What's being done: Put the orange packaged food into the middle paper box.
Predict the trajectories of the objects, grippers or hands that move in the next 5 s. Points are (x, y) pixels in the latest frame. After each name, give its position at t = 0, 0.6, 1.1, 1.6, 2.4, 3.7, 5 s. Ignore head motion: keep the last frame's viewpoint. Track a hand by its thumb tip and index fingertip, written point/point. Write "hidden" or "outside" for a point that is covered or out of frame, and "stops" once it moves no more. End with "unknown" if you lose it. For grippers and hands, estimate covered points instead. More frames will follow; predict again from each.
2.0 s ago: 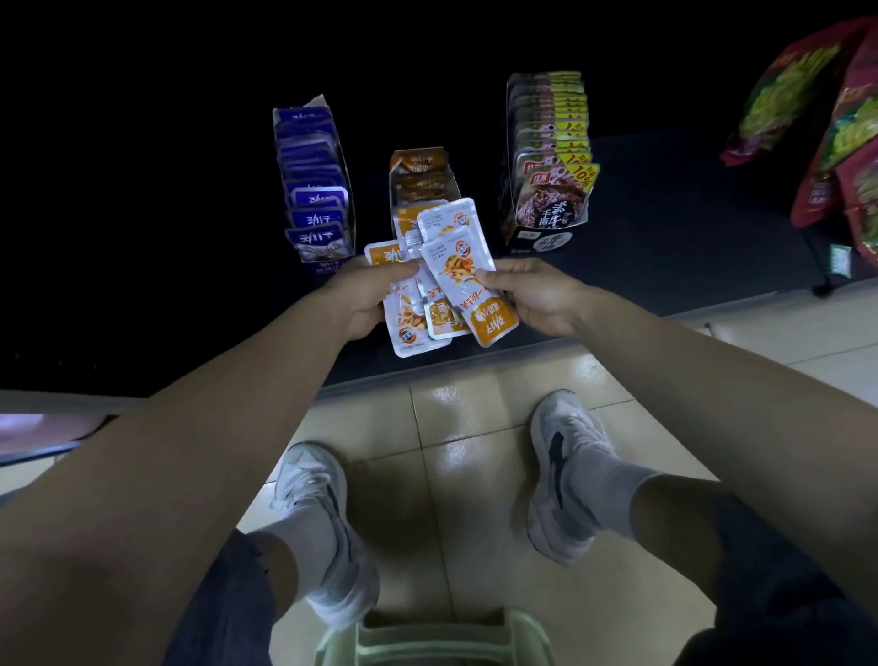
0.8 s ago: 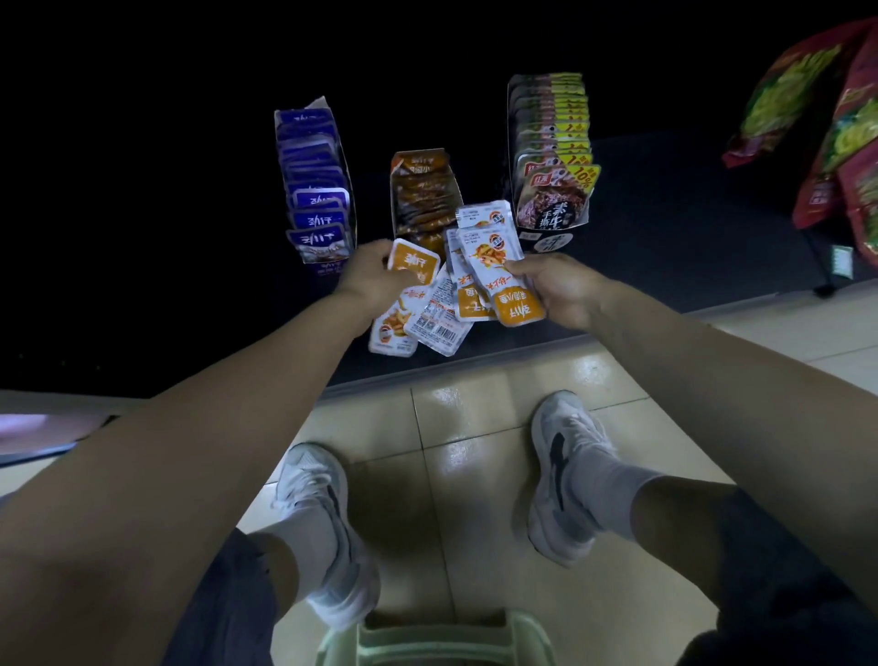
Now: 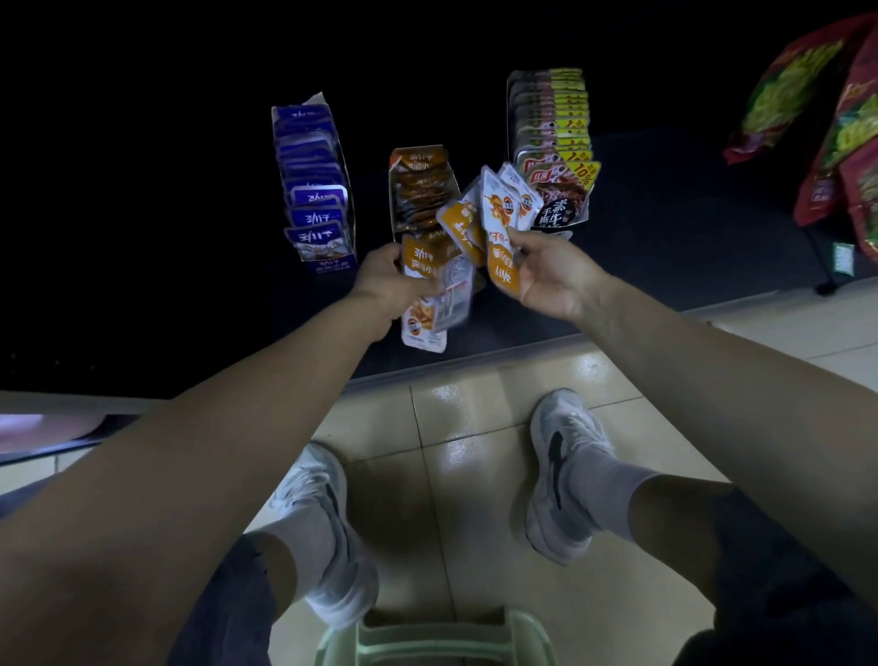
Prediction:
bunch of orange and white snack packets: (483, 240) (474, 258) (474, 259) (469, 273) (478, 325) (443, 286) (460, 261)
single orange and white snack packet: (454, 294) (493, 330) (493, 330) (493, 330) (493, 330) (493, 330) (496, 270)
left hand: (445, 287)/(430, 261) (415, 267)/(424, 248) (413, 278)/(421, 251) (409, 266)/(417, 245) (462, 325)/(456, 298) (441, 298)/(435, 289) (453, 275)/(459, 258)
right hand: (499, 231)/(486, 232) (497, 249)/(479, 246) (504, 261)/(485, 256) (498, 275)/(479, 271) (479, 331)/(483, 307) (485, 251)/(484, 270) (494, 268)/(491, 263)

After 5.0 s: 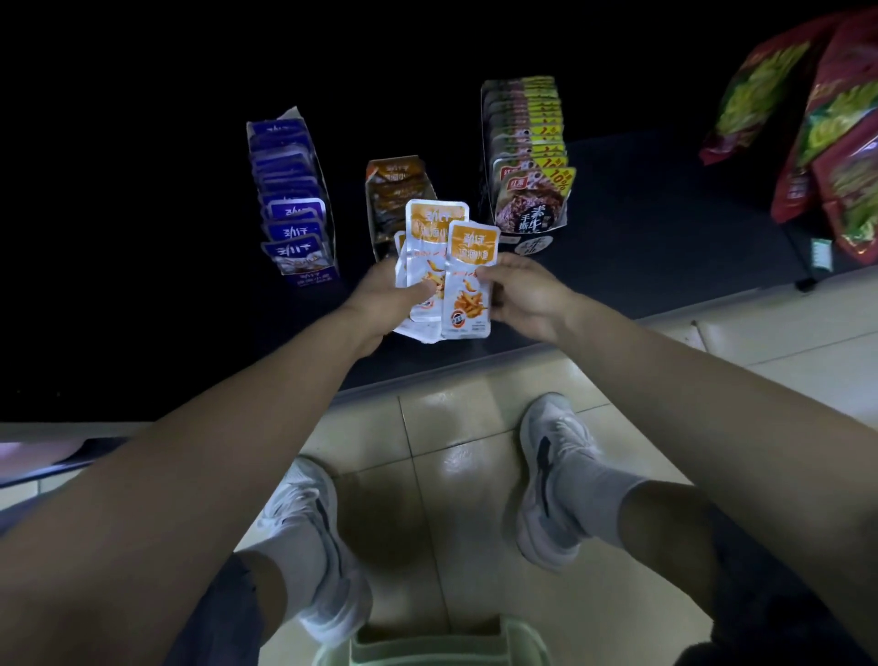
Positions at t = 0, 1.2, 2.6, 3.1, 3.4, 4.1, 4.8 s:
bunch of orange and white snack packets: (439, 271) (506, 257) (464, 310) (488, 275) (477, 278) (456, 282) (438, 277)
paper box of orange snacks: (398, 196) (411, 228) (415, 275) (421, 270) (419, 264) (405, 268) (405, 277)
left hand: (432, 285)/(437, 267) (430, 320)/(400, 259) (421, 331)/(374, 262) (424, 325)/(425, 246) (419, 301)/(422, 246) (407, 287)/(376, 279) (422, 300)/(400, 279)
right hand: (474, 276)/(469, 272) (501, 272)/(499, 253) (462, 322)/(452, 296) (485, 283)/(477, 270) (473, 303)/(468, 279) (453, 302)/(459, 286) (455, 272)/(436, 277)

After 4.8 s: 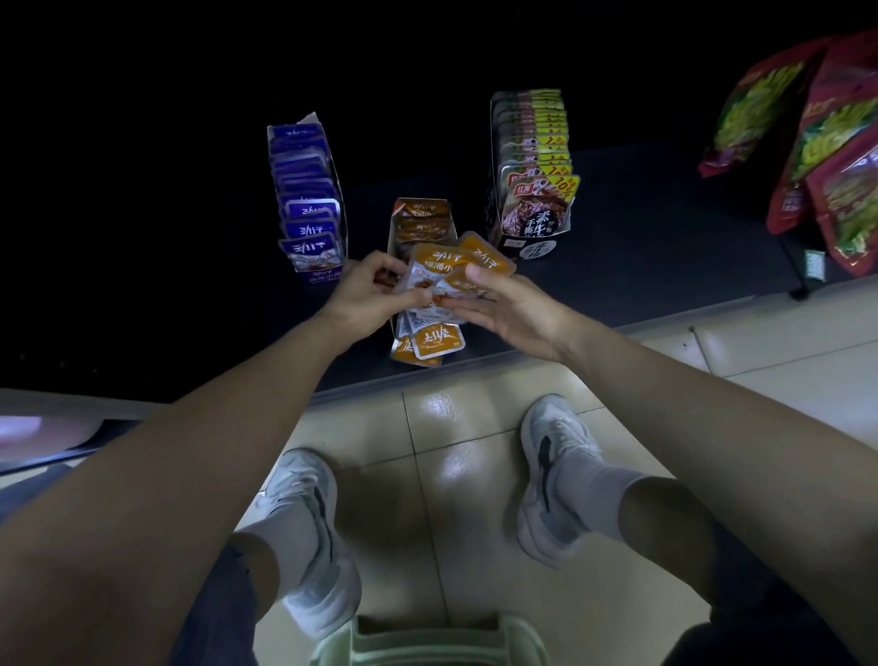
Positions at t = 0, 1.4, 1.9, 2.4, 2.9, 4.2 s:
bunch of orange and white snack packets: (447, 275) (435, 314) (430, 331) (421, 338) (426, 323) (428, 317)
left hand: (431, 296)/(410, 277) (404, 314)/(385, 297) (388, 299)/(405, 303) (390, 316)/(409, 308) (405, 315)/(416, 304) (429, 370)/(400, 286)
right hand: (465, 269)/(445, 275) (453, 310)/(453, 308) (436, 330)/(433, 317) (433, 337)/(432, 309) (433, 314)/(424, 312) (427, 349)/(449, 302)

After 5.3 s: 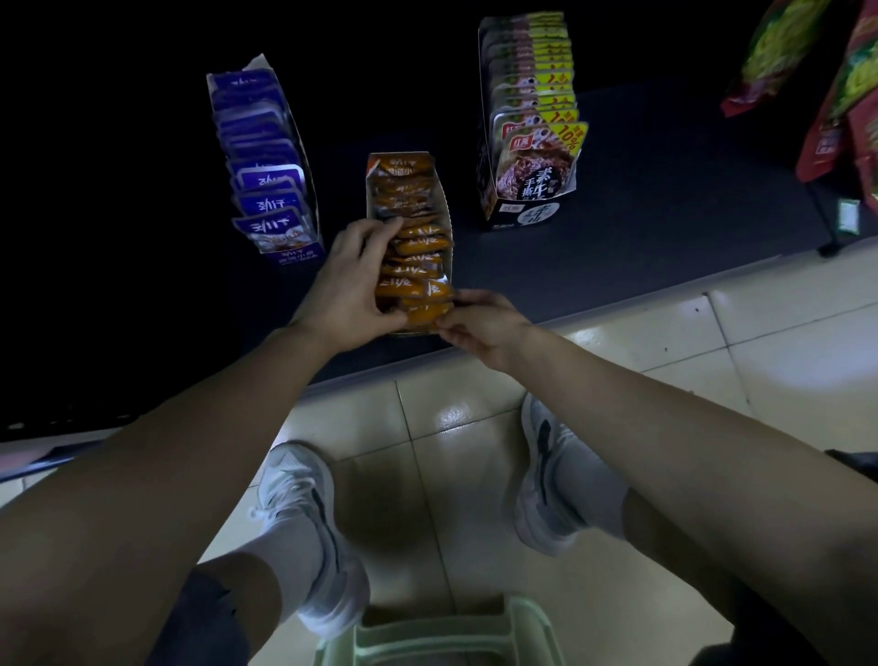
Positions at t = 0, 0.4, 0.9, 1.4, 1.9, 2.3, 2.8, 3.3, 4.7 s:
bunch of orange and white snack packets: (416, 291) (418, 280) (420, 272) (437, 276) (464, 307) (468, 321) (462, 320) (461, 322) (469, 311)
paper box of orange snacks: (412, 239) (410, 227) (408, 224) (416, 233) (441, 278) (445, 289) (442, 289) (442, 289) (449, 277)
left hand: (408, 315)/(395, 216) (419, 327)/(397, 213) (412, 288)/(405, 217) (432, 276)/(420, 196) (449, 312)/(436, 250) (455, 324)/(448, 270) (449, 315)/(445, 261) (459, 339)/(447, 261) (454, 312)/(450, 252)
right hand: (433, 327)/(440, 301) (446, 300)/(445, 276) (439, 295)/(438, 278) (460, 295)/(456, 294) (490, 336)/(492, 335) (491, 346)/(505, 320) (485, 362)/(478, 326) (478, 365)/(470, 329) (461, 344)/(477, 316)

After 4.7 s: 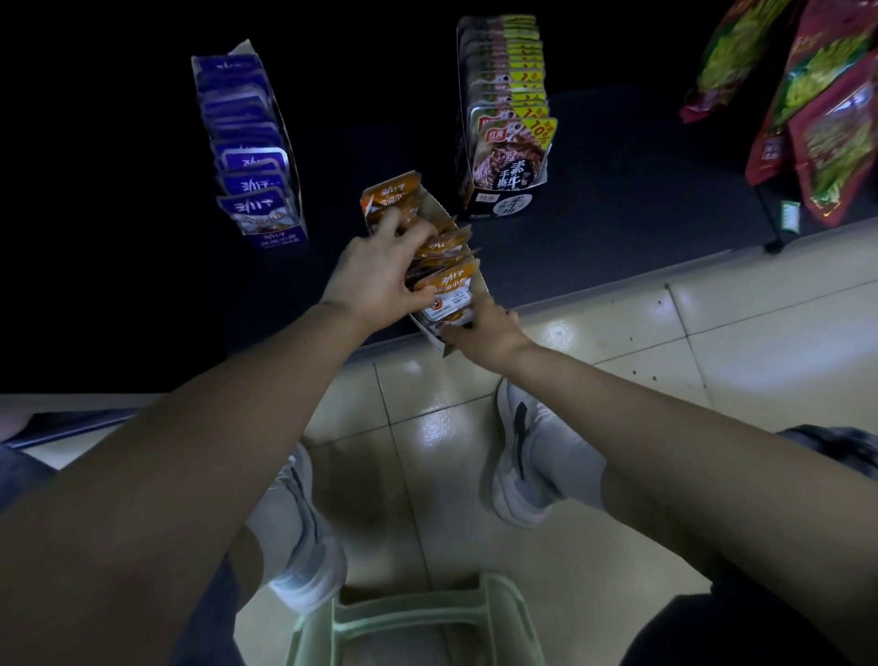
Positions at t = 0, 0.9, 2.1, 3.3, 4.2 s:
bunch of orange and white snack packets: (447, 293) (447, 291) (445, 289) (449, 291) (464, 309)
left hand: (433, 292)/(429, 234) (433, 287)/(430, 232) (430, 283)/(428, 231) (433, 283)/(426, 227) (432, 302)/(444, 284)
right hand: (439, 324)/(454, 299) (455, 306)/(453, 290) (437, 323)/(433, 320) (474, 295)/(473, 288) (468, 325)/(484, 325)

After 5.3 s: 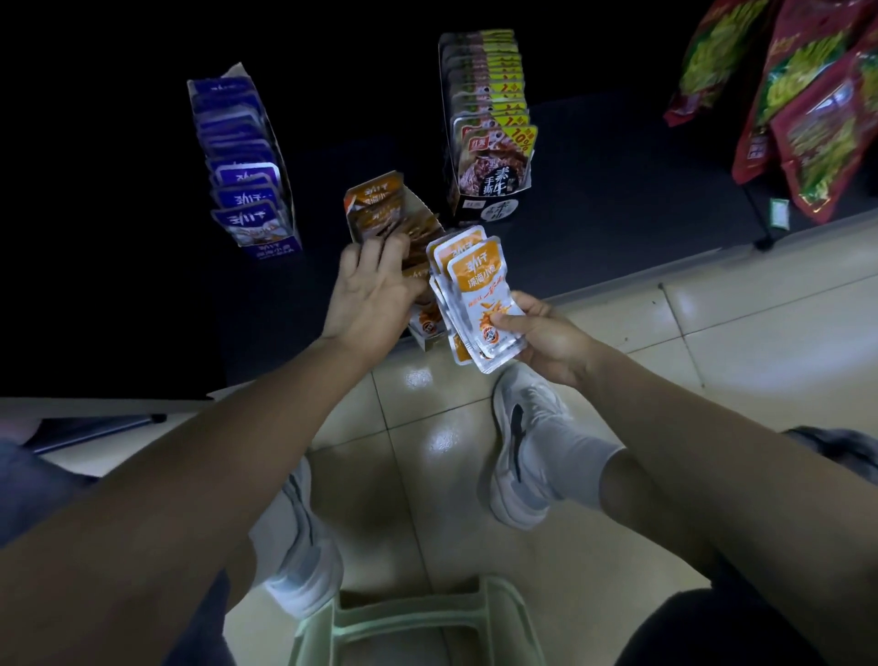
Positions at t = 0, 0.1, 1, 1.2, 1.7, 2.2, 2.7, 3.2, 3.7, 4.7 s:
bunch of orange and white snack packets: (476, 298) (472, 294) (450, 308) (447, 305) (449, 303) (447, 306) (450, 310) (458, 313) (451, 347) (466, 335)
left hand: (400, 300)/(412, 294) (397, 300)/(406, 296) (435, 314)/(441, 291) (435, 314)/(429, 293) (426, 313)/(432, 297) (418, 318)/(431, 302) (399, 304)/(418, 288) (402, 352)/(417, 305) (409, 309)/(408, 305) (437, 360)/(455, 311)
right hand: (487, 320)/(479, 307) (484, 316)/(477, 302) (455, 329)/(438, 319) (447, 293)/(444, 300) (460, 297)/(456, 299) (461, 296)/(451, 302) (462, 307)/(455, 303) (468, 309)/(461, 298) (459, 348)/(440, 326) (456, 335)/(445, 321)

